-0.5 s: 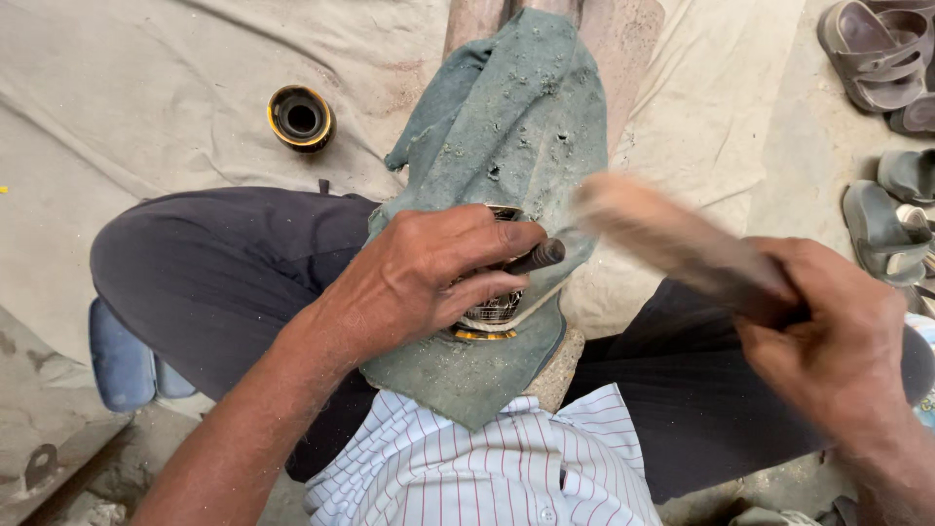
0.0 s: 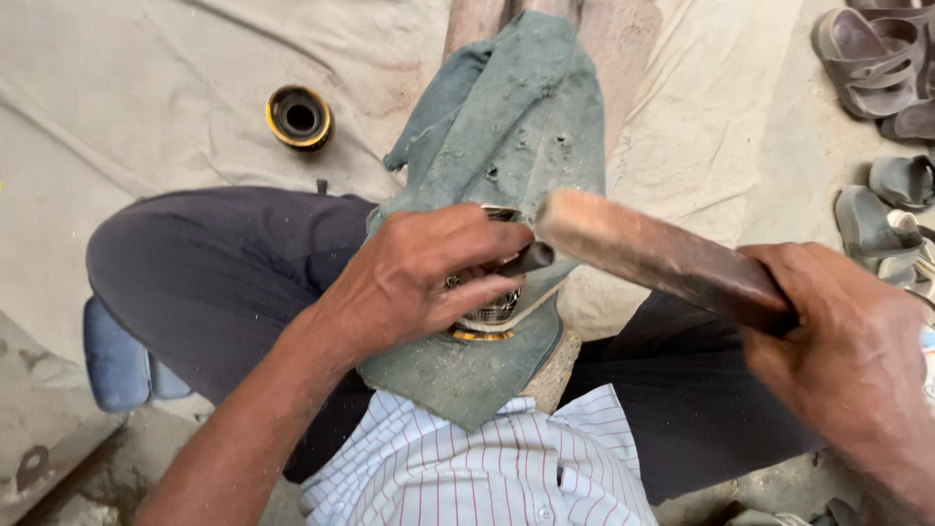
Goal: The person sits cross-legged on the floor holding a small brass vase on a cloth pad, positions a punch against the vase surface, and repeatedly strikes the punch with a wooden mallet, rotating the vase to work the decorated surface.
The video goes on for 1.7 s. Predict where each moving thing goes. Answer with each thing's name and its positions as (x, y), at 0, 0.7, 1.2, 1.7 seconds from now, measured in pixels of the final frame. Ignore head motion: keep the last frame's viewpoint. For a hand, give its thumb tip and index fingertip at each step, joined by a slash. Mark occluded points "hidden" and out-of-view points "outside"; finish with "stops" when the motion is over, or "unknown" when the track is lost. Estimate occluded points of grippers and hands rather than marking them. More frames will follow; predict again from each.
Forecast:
wooden mallet stick: (668, 262) (684, 243) (647, 236) (835, 121)
dark metal punch: (522, 262) (533, 251) (526, 246) (526, 240)
right hand: (755, 325)/(750, 274) (735, 291)/(745, 257) (738, 292)/(731, 245) (700, 249)/(710, 209)

